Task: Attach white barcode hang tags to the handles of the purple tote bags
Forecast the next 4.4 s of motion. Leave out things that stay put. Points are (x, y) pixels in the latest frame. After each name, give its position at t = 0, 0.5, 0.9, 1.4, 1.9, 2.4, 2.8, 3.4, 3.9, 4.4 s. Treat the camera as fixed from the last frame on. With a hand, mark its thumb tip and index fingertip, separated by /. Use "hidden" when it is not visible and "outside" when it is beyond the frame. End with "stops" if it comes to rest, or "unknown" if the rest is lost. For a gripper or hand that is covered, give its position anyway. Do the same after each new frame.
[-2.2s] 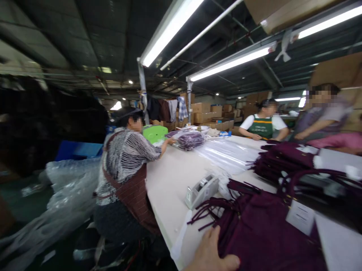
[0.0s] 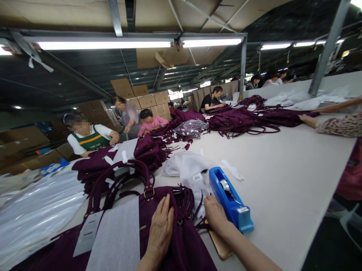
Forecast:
white barcode hang tag: (197, 181) (196, 182) (205, 191) (185, 196) (176, 205) (165, 235) (163, 230) (167, 238) outside (109, 236)
left hand: (169, 208)/(169, 195) (170, 209)/(170, 196) (172, 208)/(171, 196) (178, 201)/(182, 194) (176, 209)/(180, 193) (166, 220)/(168, 210) (162, 234)/(163, 226) (126, 227)/(129, 219) (116, 220)/(118, 217) (88, 210)/(94, 206)
right hand: (210, 206)/(204, 207) (200, 201)/(197, 194) (213, 196)/(209, 189) (192, 203)/(191, 191) (184, 211)/(183, 192) (175, 215)/(181, 214) (172, 212)/(179, 209) (179, 213)/(182, 209) (138, 220)/(141, 198) (101, 203)/(103, 208)

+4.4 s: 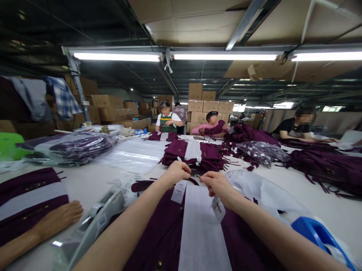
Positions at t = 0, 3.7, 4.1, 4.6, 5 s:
white barcode hang tag: (218, 209) hidden (203, 203) (202, 202) (194, 202)
left hand: (188, 176)/(190, 175) (178, 182)/(179, 182) (175, 187)/(181, 182) (175, 187)/(177, 185) (172, 184)/(172, 183)
right hand: (200, 177)/(202, 182) (182, 184)/(181, 189) (180, 184)/(179, 190) (179, 184)/(179, 190) (182, 187)/(181, 185)

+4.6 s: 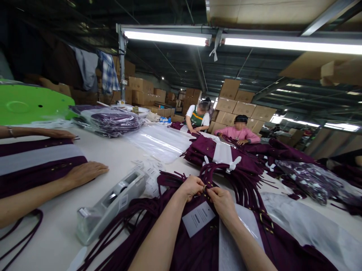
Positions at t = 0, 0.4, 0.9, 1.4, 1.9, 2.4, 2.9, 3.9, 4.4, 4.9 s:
white barcode hang tag: (238, 224) (228, 220) (217, 206) (216, 206) (218, 208) (219, 210) (217, 212) (217, 213) (229, 217) (232, 223)
left hand: (202, 191)/(206, 189) (200, 186)/(201, 186) (194, 178)/(196, 177) (197, 180)/(203, 175) (209, 195)/(215, 193) (214, 200)/(216, 196) (212, 196)/(214, 196) (196, 170)/(196, 174) (205, 174)/(203, 178) (204, 179)/(205, 183)
right hand: (208, 189)/(205, 195) (213, 195)/(210, 191) (211, 198)/(211, 190) (215, 201)/(212, 188) (220, 202)/(213, 190) (216, 202)/(212, 190) (216, 204)/(211, 190) (215, 203)/(213, 190) (227, 200)/(219, 187) (213, 185)/(211, 191)

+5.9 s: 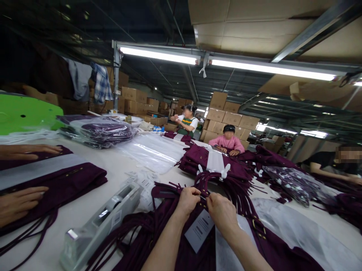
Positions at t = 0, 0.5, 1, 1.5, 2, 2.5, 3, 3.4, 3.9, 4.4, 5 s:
white barcode hang tag: hidden hidden hidden (220, 231) (219, 230) (219, 231) (218, 225) (212, 226) (205, 222) (211, 212) (200, 205)
left hand: (198, 201)/(204, 196) (196, 200)/(206, 196) (196, 199)/(202, 197) (192, 190)/(195, 186) (192, 190)/(194, 187) (196, 194)/(199, 194) (196, 190)/(195, 194) (197, 189)/(196, 193) (197, 188)/(196, 193) (199, 190)/(197, 194) (200, 193)/(200, 196)
right hand: (210, 198)/(210, 202) (204, 197)/(201, 205) (202, 198)/(199, 205) (202, 194)/(198, 193) (198, 191)/(194, 194) (201, 192)/(197, 194) (210, 211)/(213, 207) (208, 215)/(214, 214) (205, 216)/(212, 212) (209, 205)/(213, 208) (200, 202)/(202, 198)

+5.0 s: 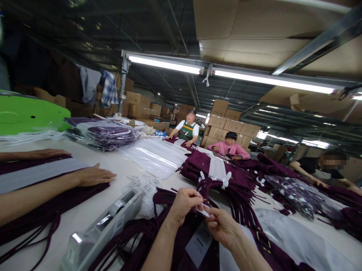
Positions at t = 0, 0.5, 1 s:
left hand: (204, 200)/(204, 203) (204, 204)/(208, 209) (206, 216)/(210, 211)
right hand: (203, 209)/(205, 205) (200, 208)/(204, 207) (201, 209)/(208, 214)

